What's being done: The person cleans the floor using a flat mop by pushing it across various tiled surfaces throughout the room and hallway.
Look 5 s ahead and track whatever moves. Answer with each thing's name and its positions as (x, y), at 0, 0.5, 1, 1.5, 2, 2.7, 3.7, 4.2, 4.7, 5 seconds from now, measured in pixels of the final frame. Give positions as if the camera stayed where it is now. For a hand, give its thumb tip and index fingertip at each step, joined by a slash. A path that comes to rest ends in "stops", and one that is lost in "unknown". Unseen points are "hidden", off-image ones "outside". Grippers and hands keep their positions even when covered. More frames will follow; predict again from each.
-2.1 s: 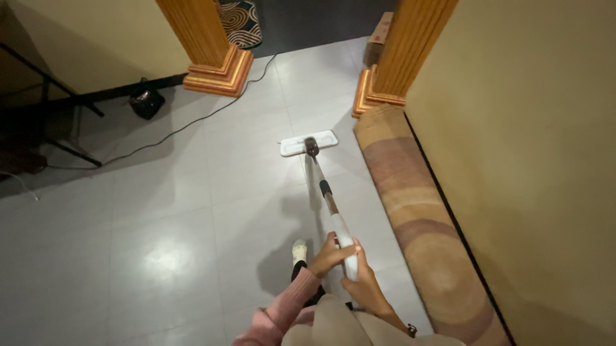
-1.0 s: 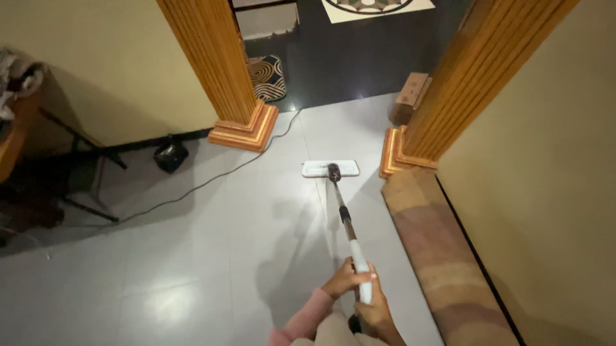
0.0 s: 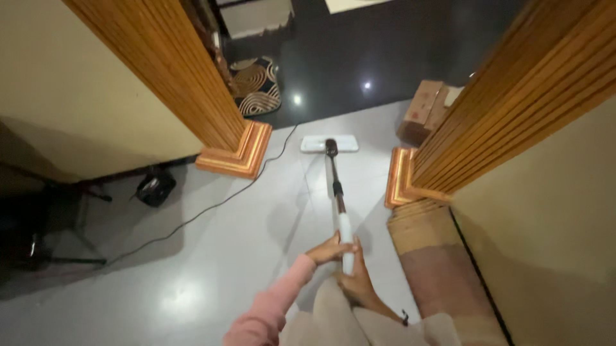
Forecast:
white flat mop with metal pole: (338, 189) (343, 161) (339, 105) (333, 77) (339, 54) (345, 27) (309, 34) (318, 18) outside outside
left hand: (356, 247)/(353, 235) (362, 216)/(360, 202) (359, 134)/(355, 136) (347, 106)/(347, 113) (349, 78)/(348, 87) (354, 44)/(349, 59) (307, 63)/(309, 68) (317, 50)/(323, 48) (322, 19)/(327, 21) (330, 9)/(333, 12)
right hand: (336, 274)/(354, 240) (348, 238)/(358, 198) (348, 159)/(358, 134) (336, 119)/(346, 100) (343, 94)/(351, 76) (342, 62)/(353, 47) (298, 68)/(313, 49) (306, 53)/(321, 38) (313, 20)/(325, 2) (320, 15)/(332, 9)

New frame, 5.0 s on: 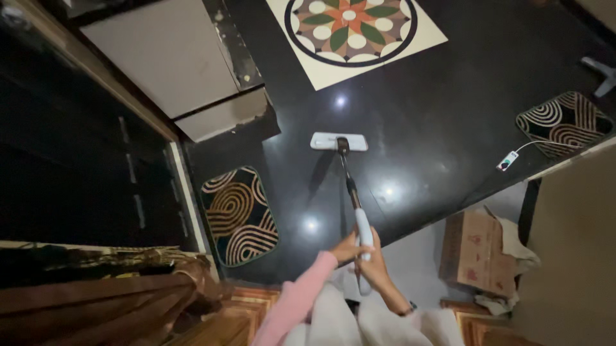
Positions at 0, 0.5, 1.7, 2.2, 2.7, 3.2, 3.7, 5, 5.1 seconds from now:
white flat mop with metal pole: (351, 185) (354, 192) (332, 154) (331, 103) (330, 85) (331, 102) (340, 159) (340, 165) (341, 154)
left hand: (374, 253)/(364, 219) (384, 251)/(376, 230) (360, 211)/(355, 192) (354, 144)/(350, 135) (349, 122)/(346, 118) (352, 150)/(346, 143) (373, 217)/(362, 203) (367, 217)/(363, 205) (366, 204)/(361, 192)
right hand: (358, 260)/(367, 228) (368, 267)/(379, 229) (346, 225)/(356, 191) (339, 162)/(354, 136) (332, 145)/(348, 119) (334, 166)/(350, 139) (359, 239)/(371, 201) (359, 239)/(365, 203) (358, 228)/(364, 192)

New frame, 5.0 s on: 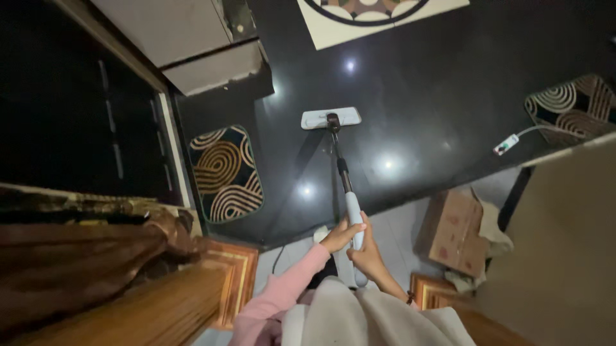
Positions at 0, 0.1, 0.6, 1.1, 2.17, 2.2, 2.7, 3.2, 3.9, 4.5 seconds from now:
white flat mop with metal pole: (343, 167) (345, 156) (361, 117) (360, 132) (404, 275) (405, 279) outside outside outside outside
left hand: (363, 227)/(361, 211) (364, 213)/(360, 197) (382, 156)/(379, 148) (384, 180)/(375, 169) (436, 329)/(420, 301) (436, 334)/(420, 306) outside outside outside outside
right hand: (351, 252)/(364, 212) (352, 239)/(364, 200) (363, 184)/(375, 153) (366, 207)/(378, 172) outside/(437, 326) outside/(438, 330) outside outside outside outside

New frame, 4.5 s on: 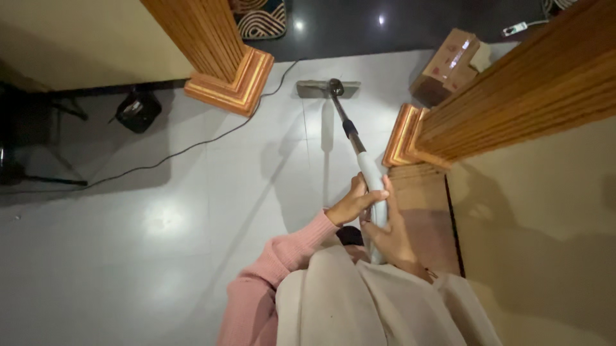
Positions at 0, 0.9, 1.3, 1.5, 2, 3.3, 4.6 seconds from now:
white flat mop with metal pole: (349, 128) (340, 177) (336, 179) (337, 184) (336, 160) (302, 160) (291, 211)
left hand: (386, 195)/(386, 187) (380, 273)/(374, 230) (410, 280)/(397, 229) (425, 261)/(420, 246) (417, 229)/(412, 213) (400, 202)/(389, 170) (426, 232)/(402, 210)
right hand: (364, 221)/(385, 177) (360, 310)/(378, 255) (393, 321)/(402, 255) (416, 313)/(420, 236) (411, 276)/(412, 206) (422, 238)/(396, 201) (425, 275)/(404, 238)

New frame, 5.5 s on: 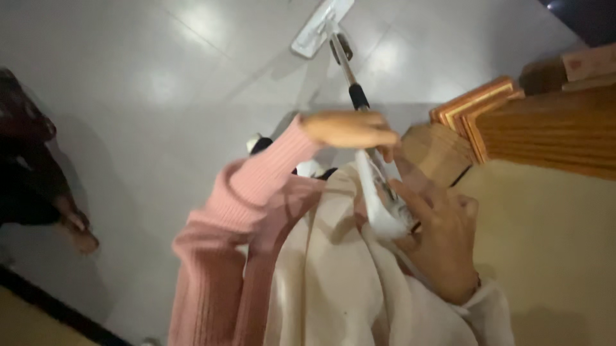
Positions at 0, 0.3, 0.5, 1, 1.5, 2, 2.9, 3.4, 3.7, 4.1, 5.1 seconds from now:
white flat mop with metal pole: (358, 97) (351, 71) (352, 73) (343, 78) (343, 80) (305, 110) (285, 134) (318, 100) (324, 65) (317, 74) (317, 130)
left hand: (398, 143)/(388, 162) (380, 82)/(372, 126) (431, 56)/(405, 98) (437, 110)/(417, 130) (414, 89)/(411, 121) (330, 102)/(344, 126) (305, 170)/(304, 150) (328, 133)/(318, 112) (337, 98)/(324, 77) (328, 111)/(316, 93) (323, 163)/(319, 139)
right hand: (383, 237)/(393, 186) (369, 214)/(379, 166) (368, 216)/(385, 172) (391, 210)/(421, 182) (388, 174)/(403, 153) (327, 196)/(328, 180) (270, 244)/(264, 232) (293, 227)/(293, 204) (320, 184)/(321, 164) (315, 201)/(315, 184) (247, 241)/(248, 238)

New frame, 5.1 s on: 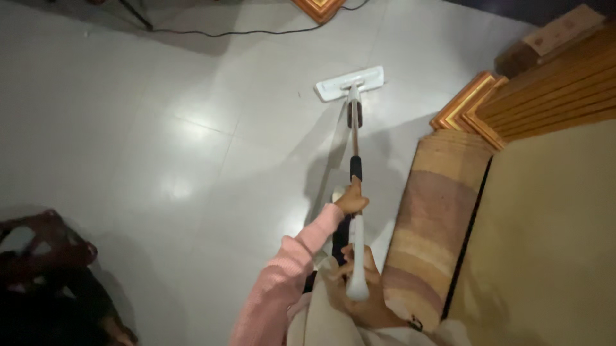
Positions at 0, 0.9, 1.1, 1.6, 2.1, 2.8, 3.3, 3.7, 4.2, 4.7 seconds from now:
white flat mop with metal pole: (356, 167) (369, 59) (369, 43) (361, 43) (356, 67) (361, 149) (363, 170) (364, 166) (365, 148) (346, 158)
left hand: (366, 197)/(353, 179) (368, 97)/(362, 100) (364, 85)/(359, 82) (359, 87)/(355, 70) (357, 108)/(353, 96) (370, 176)/(366, 158) (381, 194)/(366, 178) (384, 190)/(368, 173) (388, 168)/(377, 152) (366, 174)/(361, 167)
right hand: (336, 282)/(337, 277) (329, 119)/(334, 97) (318, 88)/(319, 79) (316, 97)/(316, 89) (319, 127)/(323, 118) (340, 237)/(346, 210) (354, 281)/(356, 268) (349, 272)/(354, 249) (355, 290)/(344, 265) (352, 288)/(347, 274)

